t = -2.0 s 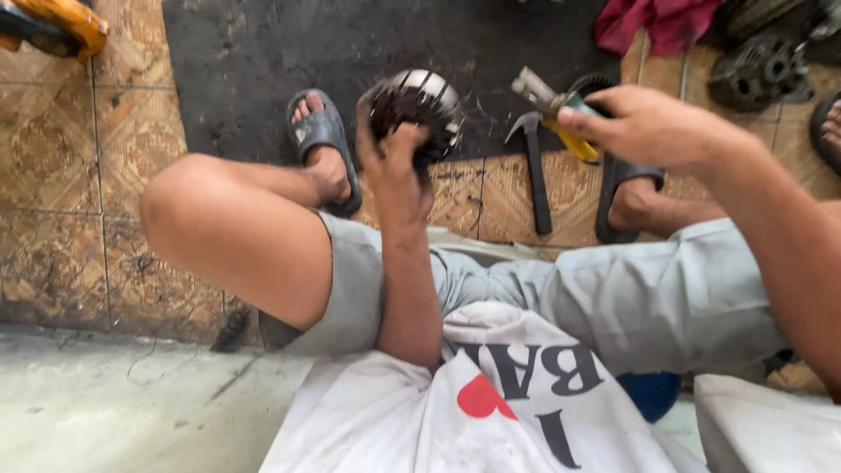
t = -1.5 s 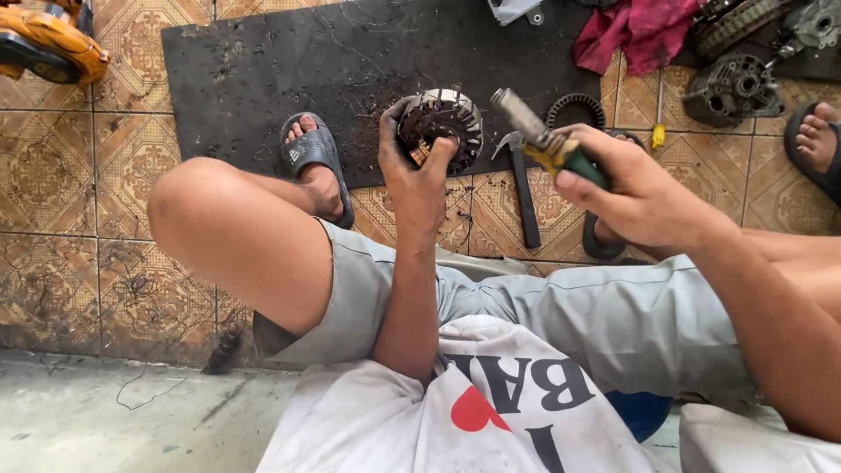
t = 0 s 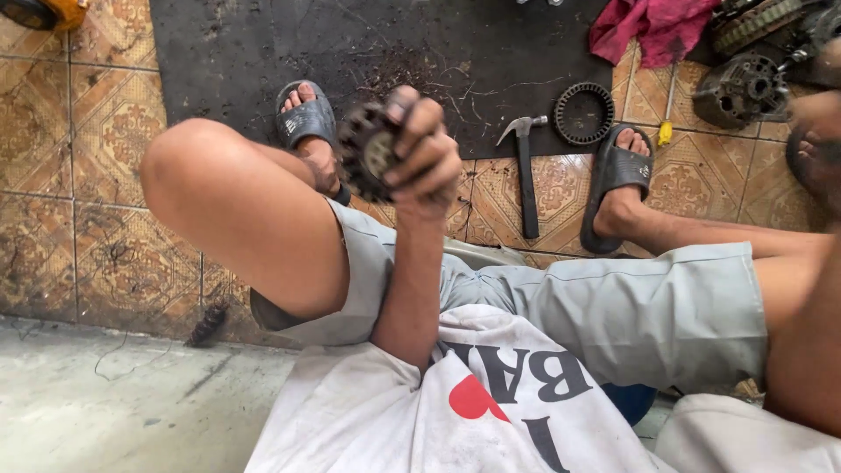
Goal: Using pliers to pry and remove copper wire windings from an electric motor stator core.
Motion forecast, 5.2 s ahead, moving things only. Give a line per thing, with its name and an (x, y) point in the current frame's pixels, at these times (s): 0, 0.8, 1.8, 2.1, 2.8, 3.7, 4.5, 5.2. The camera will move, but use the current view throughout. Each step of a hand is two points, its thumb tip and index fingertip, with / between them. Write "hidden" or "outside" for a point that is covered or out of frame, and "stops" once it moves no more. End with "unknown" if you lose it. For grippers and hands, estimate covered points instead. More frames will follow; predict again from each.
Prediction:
round motor core with copper windings: (377, 152) (408, 181) (499, 157) (463, 133) (441, 140) (457, 164) (477, 144) (443, 98)
pliers with yellow and green handles: hidden (602, 112) (591, 121) (593, 114) (539, 200) (523, 228) (557, 321) (596, 111)
left hand: (382, 122)/(394, 122) (375, 158)/(441, 161) (489, 153)/(527, 112) (450, 125)/(498, 69) (407, 120)/(468, 95) (437, 140)/(493, 138) (465, 151)/(499, 99) (437, 107)/(421, 67)
right hand: (674, 146)/(607, 135) (602, 130)/(615, 158) (599, 146)/(606, 164) (600, 144)/(610, 154) (565, 242)/(554, 245) (540, 268)/(528, 222) (571, 354)/(581, 360) (593, 143)/(590, 149)

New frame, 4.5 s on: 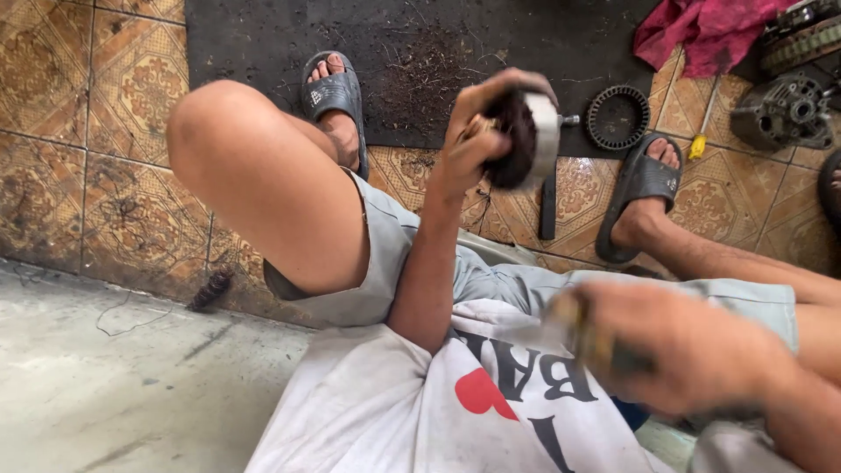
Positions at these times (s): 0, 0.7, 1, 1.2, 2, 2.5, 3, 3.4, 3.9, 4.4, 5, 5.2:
round motor core with copper windings: (520, 139) (484, 88) (491, 111) (493, 118) (514, 129) (529, 116) (518, 105) (507, 128) (513, 134) (516, 131) (526, 162) (525, 138)
pliers with yellow and green handles: (578, 331) (647, 120) (608, 137) (594, 157) (585, 185) (606, 199) (654, 121) (598, 171) (584, 178) (583, 193) (553, 237) (571, 230)
left hand: (507, 145)/(551, 95) (476, 96)/(466, 52) (482, 116)/(494, 60) (483, 116)/(518, 69) (502, 124)/(535, 77) (519, 109)/(536, 69) (509, 107)/(515, 62) (496, 123)/(534, 77) (497, 123)/(534, 80) (501, 126)/(531, 73) (506, 144)/(584, 137) (509, 140)/(549, 89)
right hand: (589, 365)/(600, 373) (640, 153)/(634, 159) (616, 170)/(597, 172) (599, 201)/(596, 204) (578, 216)/(595, 203) (593, 233)/(613, 229) (635, 161)/(634, 148) (589, 209)/(604, 183) (584, 208)/(602, 178) (580, 228)/(600, 223) (555, 270)/(560, 287) (566, 260)/(589, 261)

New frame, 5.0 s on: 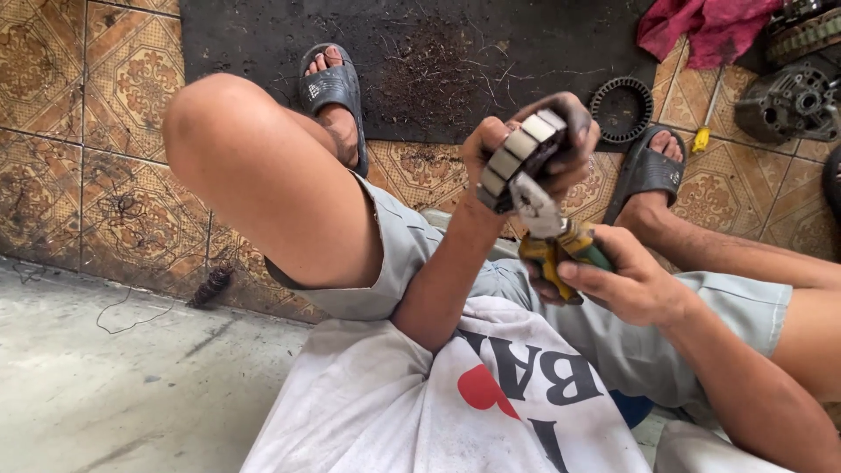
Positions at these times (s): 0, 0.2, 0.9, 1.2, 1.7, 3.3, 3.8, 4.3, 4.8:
round motor core with copper windings: (524, 160) (524, 136) (566, 113) (579, 124) (583, 135) (605, 163) (550, 211) (543, 198) (539, 107)
pliers with yellow and green handles: (552, 236) (571, 229) (657, 173) (656, 165) (680, 143) hidden (650, 144) (655, 142) (684, 130)
left hand: (503, 142)/(583, 136) (507, 139)/(548, 85) (575, 129)/(563, 61) (568, 136)/(587, 84) (581, 152)/(596, 94) (597, 172)/(626, 133) (533, 157)/(538, 182) (525, 165)/(538, 164) (534, 130)/(529, 62)
right hand: (554, 270)/(559, 287) (565, 258)/(589, 259) (651, 225)/(626, 190) (643, 206)/(636, 201) (669, 177)/(655, 173) unknown

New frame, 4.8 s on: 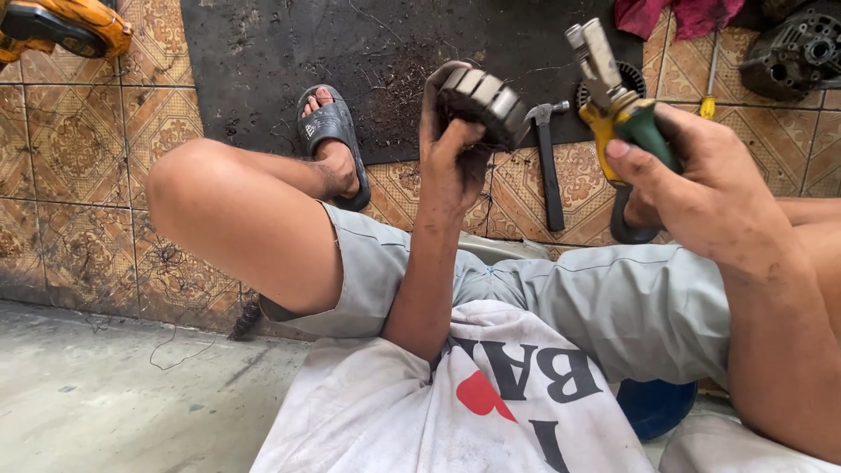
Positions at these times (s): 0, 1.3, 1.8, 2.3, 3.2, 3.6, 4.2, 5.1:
round motor core with copper windings: (481, 112) (510, 102) (507, 110) (502, 112) (489, 114) (478, 112) (479, 123) (481, 121)
pliers with yellow and green handles: (614, 109) (562, 156) (609, 141) (593, 131) (602, 140) (663, 109) (585, 125) (582, 126)
left hand: (481, 134)/(461, 73) (523, 161)/(474, 64) (527, 138)/(479, 67) (521, 134)/(478, 71) (507, 131)/(461, 78) (486, 122)/(450, 70) (503, 136)/(457, 83) (499, 130)/(458, 81)
right hand: (609, 147)/(636, 167) (569, 192)/(588, 204) (610, 181)/(611, 191) (596, 164)/(594, 175) (610, 177)/(609, 157) (654, 159)/(663, 120) (582, 169)/(612, 142) (581, 164)/(607, 128)

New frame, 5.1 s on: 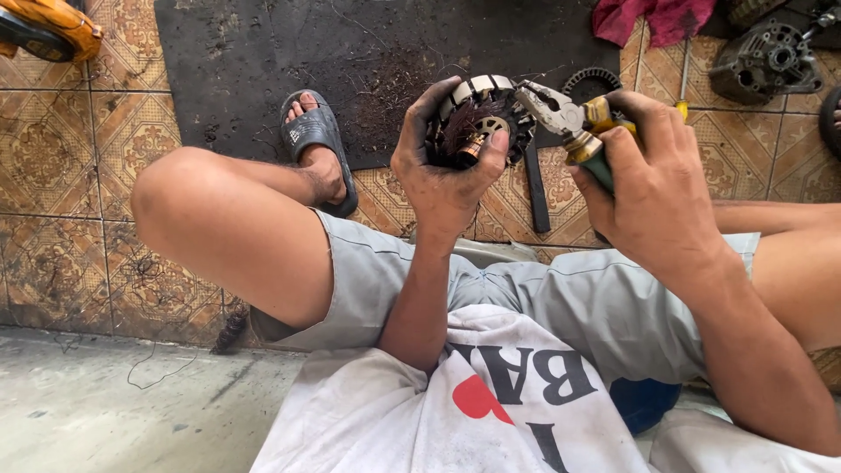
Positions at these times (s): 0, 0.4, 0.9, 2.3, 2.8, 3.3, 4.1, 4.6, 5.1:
round motor core with copper windings: (482, 124) (479, 125) (451, 149) (491, 138) (478, 142) (465, 136) (545, 148) (614, 88) (588, 50)
pliers with yellow and green handles: (578, 127) (571, 150) (539, 193) (583, 178) (565, 213) (502, 224) (627, 115) (763, 36) outside
left hand: (500, 132)/(458, 84) (487, 134)/(452, 81) (425, 146)/(433, 94) (468, 149)/(510, 117) (454, 156)/(485, 110) (423, 140)/(503, 96) (560, 155)/(550, 113) (582, 151)/outside (586, 30)/(575, 22)
right hand: (577, 165)/(603, 130) (564, 185)/(585, 191) (548, 227)/(538, 219) (580, 219)/(564, 209) (558, 251)/(552, 235) (512, 256)/(529, 233) (564, 183)/(597, 160) (646, 101)/(695, 101) (609, 90)/(685, 30)

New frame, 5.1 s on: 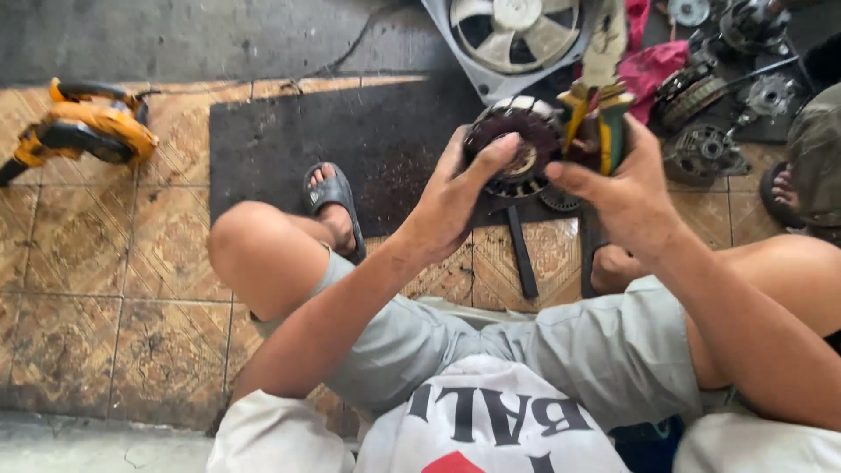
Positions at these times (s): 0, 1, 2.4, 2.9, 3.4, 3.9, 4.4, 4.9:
round motor core with copper windings: (515, 146) (442, 106) (455, 125) (454, 125) (456, 128) (471, 125) (463, 132) (477, 125)
pliers with yellow and green handles: (597, 95) (549, 165) (526, 183) (526, 189) (528, 189) (517, 195) (511, 190) (524, 186)
left hand: (507, 134)/(504, 130) (458, 127)/(427, 103) (457, 147)/(406, 109) (453, 172)/(411, 113) (465, 160)/(394, 108) (451, 153)/(472, 113) (461, 166)/(433, 123) (490, 143)/(438, 111)
right hand: (536, 170)/(575, 132) (568, 199)/(532, 171) (526, 209)/(541, 214) (526, 217)/(542, 216) (527, 216)/(551, 232) (547, 210)/(505, 227) (532, 210)/(506, 201) (532, 203)/(544, 232)

